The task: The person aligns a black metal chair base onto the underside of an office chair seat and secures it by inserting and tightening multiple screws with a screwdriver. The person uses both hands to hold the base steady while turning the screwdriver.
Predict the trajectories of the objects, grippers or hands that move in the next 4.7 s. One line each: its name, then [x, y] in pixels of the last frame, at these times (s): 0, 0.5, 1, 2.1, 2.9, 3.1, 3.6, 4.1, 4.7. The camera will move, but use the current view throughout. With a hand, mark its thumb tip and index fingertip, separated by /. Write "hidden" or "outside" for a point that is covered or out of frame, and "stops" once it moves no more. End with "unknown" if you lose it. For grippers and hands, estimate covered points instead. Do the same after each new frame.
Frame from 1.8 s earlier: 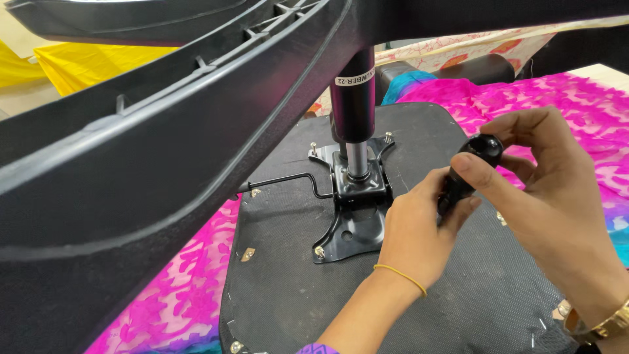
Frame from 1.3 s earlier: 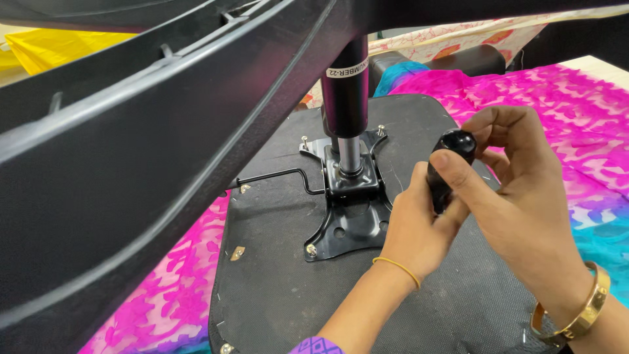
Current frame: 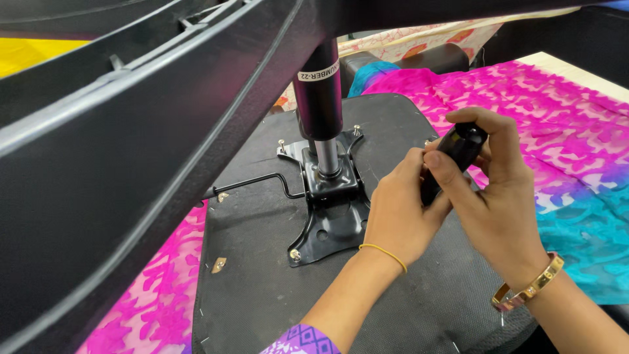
black-handled screwdriver: [447, 165] [428, 161] [421, 161] [423, 158] [406, 161] [413, 159] [401, 164] [406, 168] [427, 171]
left hand: [455, 191]/[439, 146] [448, 186]/[427, 176] [435, 189]/[410, 167] [434, 189]/[411, 165] [427, 192]/[402, 163] [429, 181]/[415, 167] [429, 177]/[426, 159] [432, 183]/[427, 175] [437, 193]/[429, 193]
right hand: [431, 159]/[455, 119] [450, 152]/[441, 104] [408, 146]/[426, 111] [410, 146]/[446, 112] [396, 146]/[412, 109] [388, 141]/[417, 112] [397, 153]/[414, 119] [408, 153]/[409, 126] [417, 154]/[437, 123]

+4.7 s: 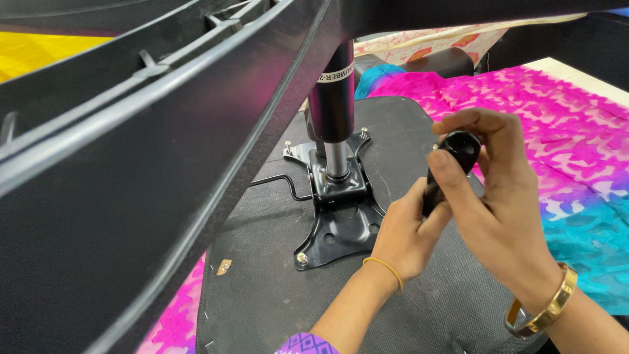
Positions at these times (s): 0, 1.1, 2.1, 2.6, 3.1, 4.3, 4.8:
black-handled screwdriver: [444, 177] [436, 167] [438, 167] [439, 175] [442, 167] [435, 157] [446, 158]
left hand: [452, 200]/[443, 200] [437, 199]/[428, 172] [456, 208]/[429, 169] [458, 189]/[435, 194] [459, 180]/[444, 181] [464, 174]/[463, 171] [469, 175]/[453, 168]
right hand: [438, 160]/[459, 128] [427, 160]/[456, 122] [432, 160]/[455, 118] [434, 164]/[432, 125] [433, 154]/[438, 112] [411, 154]/[448, 119] [423, 147]/[462, 115]

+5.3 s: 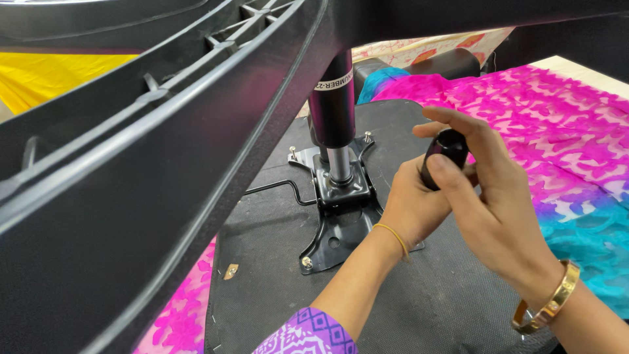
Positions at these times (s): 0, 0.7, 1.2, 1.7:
left hand: [472, 176]/[465, 176] [473, 173]/[456, 179] [458, 177]/[449, 177] [468, 179]/[442, 171]
right hand: [433, 161]/[433, 115] [410, 152]/[439, 119] [424, 148]/[430, 116] [418, 145]/[444, 115]

